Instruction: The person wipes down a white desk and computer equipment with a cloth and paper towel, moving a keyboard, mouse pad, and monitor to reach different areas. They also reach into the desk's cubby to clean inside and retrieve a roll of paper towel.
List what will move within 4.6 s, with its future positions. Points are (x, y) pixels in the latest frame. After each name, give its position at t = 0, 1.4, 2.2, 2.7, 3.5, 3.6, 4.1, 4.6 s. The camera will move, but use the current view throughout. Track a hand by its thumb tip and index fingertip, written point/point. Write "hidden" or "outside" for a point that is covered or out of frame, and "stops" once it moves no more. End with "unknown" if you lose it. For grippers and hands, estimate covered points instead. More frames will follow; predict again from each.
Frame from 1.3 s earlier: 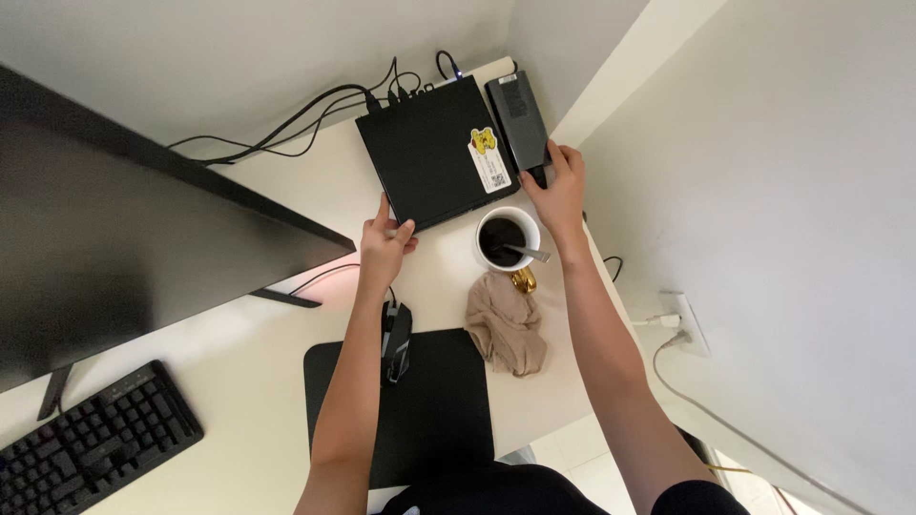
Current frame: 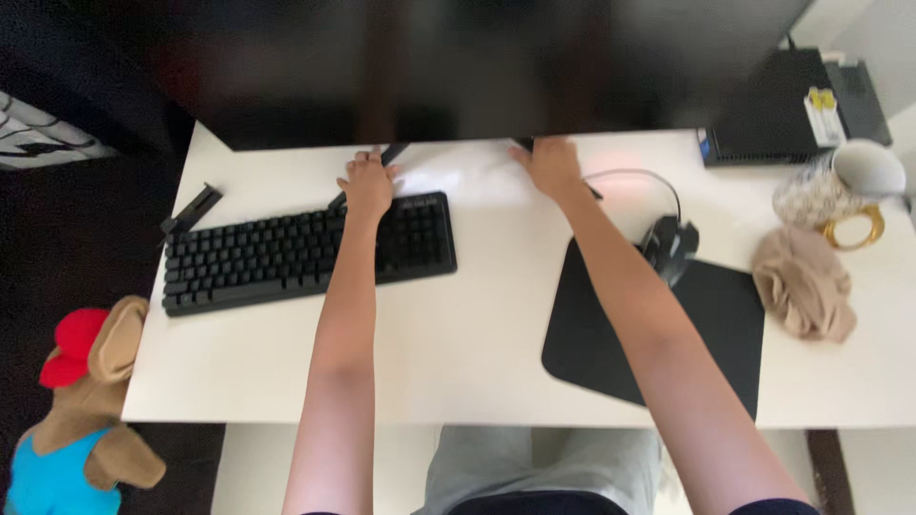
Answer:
black monitor: (458, 64) (452, 81) outside stops
black mouse pad: (651, 329) (651, 329) (640, 309) (657, 320) (682, 309) (695, 307) (752, 67) outside
black wired mouse: (668, 249) (668, 249) (695, 222) (904, 88) (808, 62) stops
left hand: (392, 166)/(374, 148) (415, 146)/(401, 137) (614, 242)/(611, 215) (705, 193)/(707, 160) (615, 235)/(606, 210) (622, 223)/(615, 203) outside outside
right hand: (514, 151)/(540, 133) (529, 141)/(544, 130) (679, 264)/(719, 215) (879, 136)/outside (749, 283)/(758, 249) (765, 276)/(776, 245) outside outside

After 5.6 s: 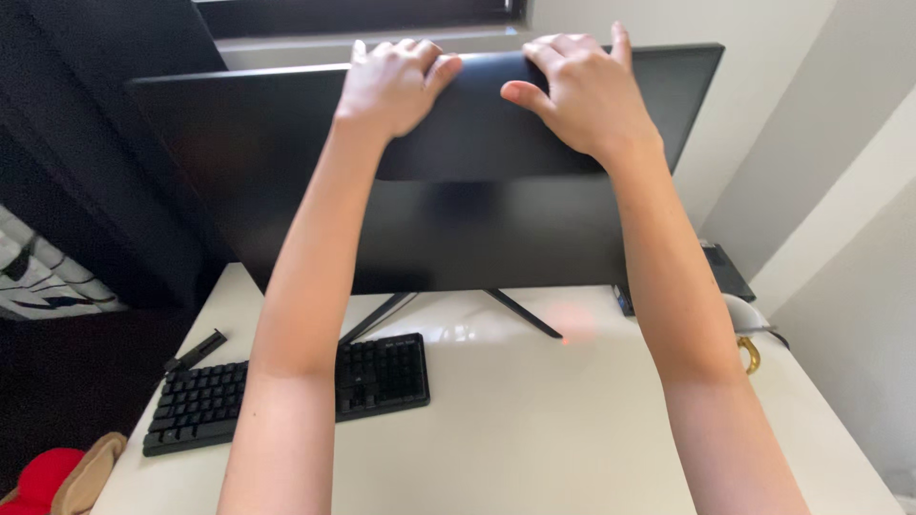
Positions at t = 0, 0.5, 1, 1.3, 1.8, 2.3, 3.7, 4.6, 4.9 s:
black keyboard: (279, 393) (279, 393) (279, 393) (279, 393) (260, 385) (407, 334) (421, 309) stops
black mouse pad: (487, 122) (474, 106) (514, 131) hidden hidden hidden hidden hidden hidden
black portable hard drive: hidden hidden hidden hidden hidden (199, 387) (199, 387) (208, 346) (211, 342)
small black holder with cable: (197, 351) (197, 351) (197, 351) (197, 351) (197, 351) (197, 351) (197, 351) (175, 348) (227, 379)
left hand: (459, 63)/(433, 54) (468, 74)/(440, 30) (398, 156)/(375, 109) (202, 332)/(192, 330) (169, 375)/(137, 386) (308, 316)/(287, 319) (342, 331)/(324, 313) (240, 358)/(202, 333) (252, 356)/(210, 336)
right hand: (505, 89)/(534, 50) (486, 64)/(519, 18) (392, 190)/(388, 142) (387, 340)/(411, 311) (401, 348)/(421, 325) (546, 322)/(558, 299) (458, 349)/(445, 333) (248, 385)/(240, 378) (243, 370)/(240, 364)

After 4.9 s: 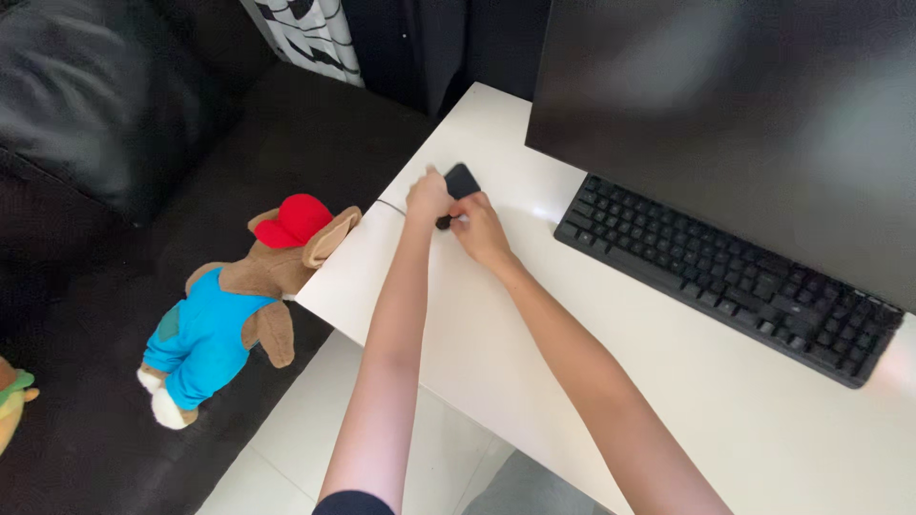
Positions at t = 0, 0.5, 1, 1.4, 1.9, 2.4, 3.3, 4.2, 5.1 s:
black portable hard drive: (459, 183) (689, 262) outside outside (456, 457) (489, 417) hidden hidden hidden
beige cloth: outside outside outside outside outside hidden hidden outside (667, 420)
left hand: (458, 207)/(428, 166) (656, 211)/(653, 192) outside outside (458, 444)/(460, 412) (501, 379)/(499, 368) (520, 371)/(521, 355) outside outside
right hand: (457, 221)/(455, 213) (631, 323)/(589, 289) outside outside (525, 436)/(546, 413) (513, 444)/(523, 449) (516, 367)/(522, 361) outside (627, 394)/(653, 379)

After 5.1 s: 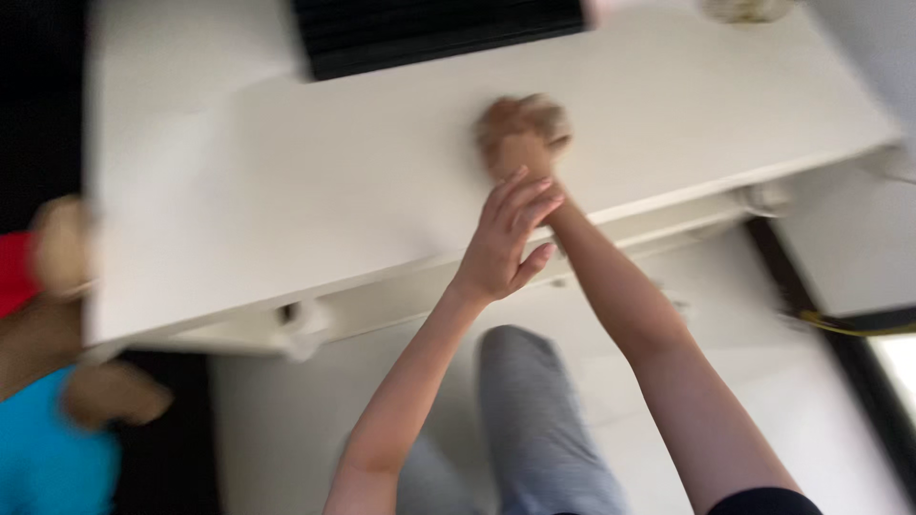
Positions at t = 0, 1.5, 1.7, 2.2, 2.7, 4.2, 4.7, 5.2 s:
beige cloth: (522, 129) (744, 156) outside (686, 215) (680, 210) (710, 200) (670, 213) (629, 226)
left hand: (557, 239)/(556, 194) (800, 248)/(808, 245) (836, 257)/(841, 257) (700, 265)/(704, 263) (666, 261)/(672, 262) (706, 250)/(712, 248) (638, 269)/(644, 270) (663, 292)/(669, 293)
right hand: (487, 142)/(493, 116) (717, 193)/(732, 155) (915, 142)/outside (675, 199)/(687, 195) (667, 180)/(675, 173) (690, 176)/(693, 168) (575, 191)/(575, 181) (618, 251)/(608, 234)

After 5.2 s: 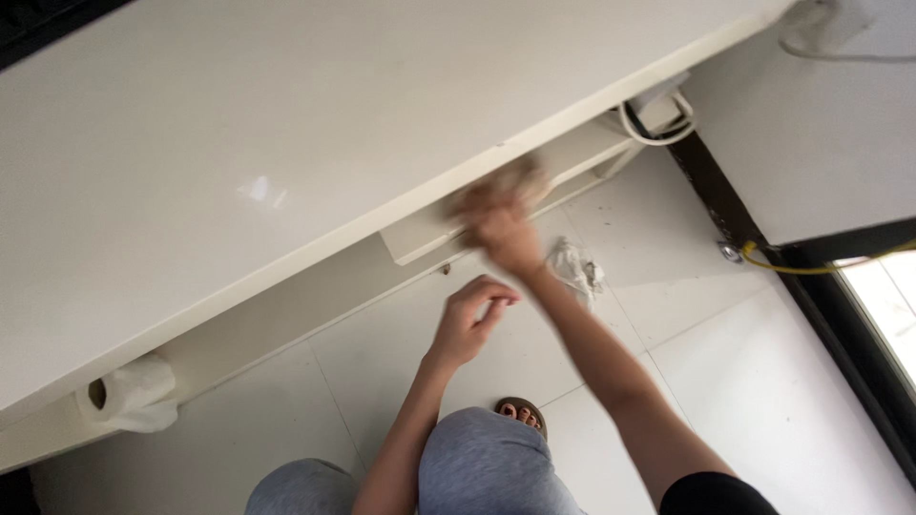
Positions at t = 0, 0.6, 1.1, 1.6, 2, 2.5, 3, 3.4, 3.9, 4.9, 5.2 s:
beige cloth: (498, 197) (569, 189) (411, 263) (555, 188) (365, 275) (287, 335) (193, 405) (259, 305) (331, 268) (156, 320) (162, 342)
white paper roll: (126, 393) (126, 393) (126, 393) (126, 393) (126, 393) (126, 393) (126, 393) (126, 393) (126, 393) (92, 355) (56, 360)
left hand: (502, 300)/(511, 300) (533, 299)/(542, 299) (491, 283)/(499, 280) (505, 288)/(514, 286) (380, 352)/(389, 343) (297, 350)/(306, 341) (278, 362)/(287, 351) (226, 377)/(236, 365) (235, 337)/(247, 328) (105, 363)/(102, 349) (67, 382)/(63, 367)
right hand: (477, 238)/(460, 218) (552, 187)/(562, 165) (410, 273)/(413, 257) (485, 177)/(494, 160) (331, 287)/(326, 274) (347, 257)/(347, 241) (284, 353)/(284, 339) (285, 281)/(287, 262) (349, 223)/(348, 213) (256, 303)/(241, 275) (211, 336)/(197, 329)

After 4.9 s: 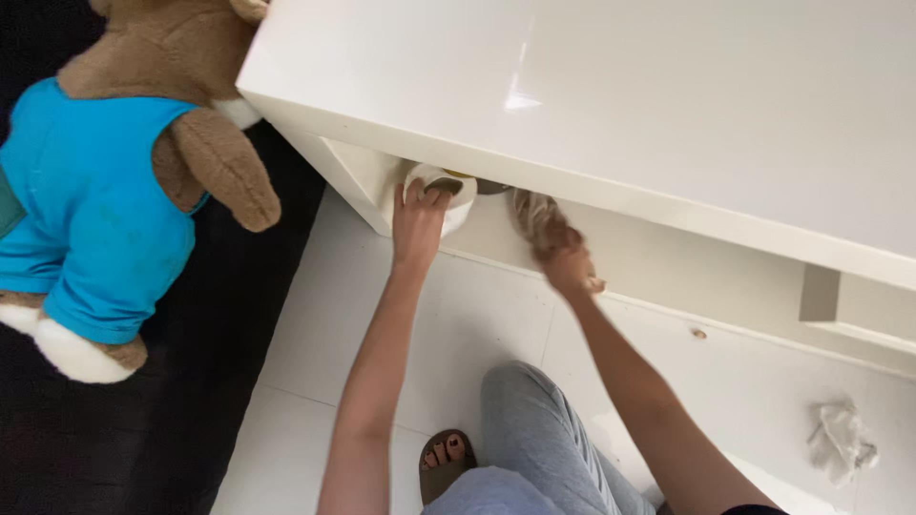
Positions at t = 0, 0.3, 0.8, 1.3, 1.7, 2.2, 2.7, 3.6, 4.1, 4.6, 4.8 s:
beige cloth: (541, 226) (493, 235) (512, 213) (555, 303) stops
white paper roll: (441, 197) (438, 187) (433, 219) (433, 279) (483, 346) (467, 390) (464, 405) (429, 182) (408, 195) stops
white paper towel sheet: hidden hidden hidden hidden hidden (524, 298) (533, 314) (548, 248) (484, 47) (204, 26) (544, 104)
plush toy with red cap and blue overalls: (122, 157) (122, 157) (122, 157) (122, 157) (122, 157) (122, 157) (122, 157) (122, 157) (122, 157) outside outside
left hand: (430, 207)/(440, 196) (414, 205)/(425, 191) (416, 262)/(412, 238) (434, 321)/(413, 288) (440, 348)/(448, 341) (435, 384)/(439, 354) (452, 419)/(446, 372) (435, 208)/(435, 196) (350, 216)/(354, 201) (92, 95)/(70, 56) (105, 103)/(84, 63)
right hand: (536, 251)/(545, 218) (457, 235)/(452, 220) (504, 236)/(508, 208) (454, 316)/(457, 260) (493, 274)/(474, 255) (509, 298)/(478, 268) (572, 296)/(502, 287) (530, 295)/(533, 293) (460, 121)/(459, 115) (182, 81)/(179, 63) (477, 168)/(490, 135)

